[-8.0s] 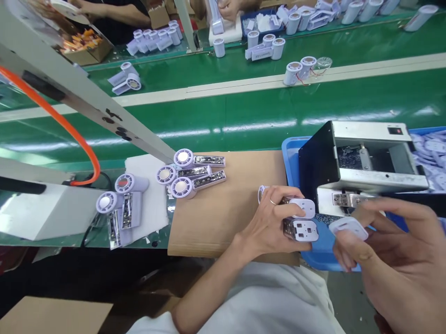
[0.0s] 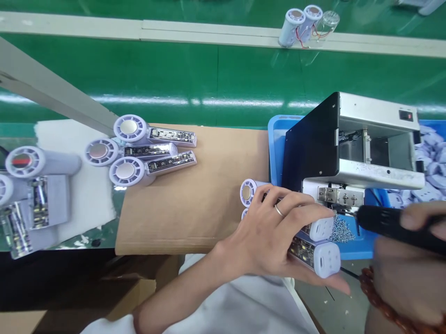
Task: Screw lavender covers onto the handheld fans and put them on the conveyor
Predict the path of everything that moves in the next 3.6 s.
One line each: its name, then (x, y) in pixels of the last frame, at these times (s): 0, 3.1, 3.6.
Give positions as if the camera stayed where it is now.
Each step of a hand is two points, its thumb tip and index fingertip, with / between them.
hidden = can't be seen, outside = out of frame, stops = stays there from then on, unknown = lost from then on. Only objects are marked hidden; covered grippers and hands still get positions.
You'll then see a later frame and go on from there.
pair of lavender handheld fans: (296, 232) (275, 68) (275, 68)
left hand: (351, 295)/(329, 213) (182, 174)/(183, 142) (167, 180)/(174, 159)

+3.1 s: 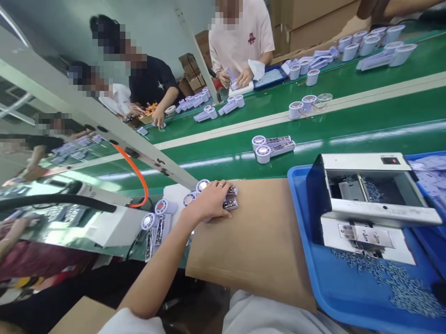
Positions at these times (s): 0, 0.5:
left hand: (231, 212)/(232, 189) (222, 216)/(227, 201)

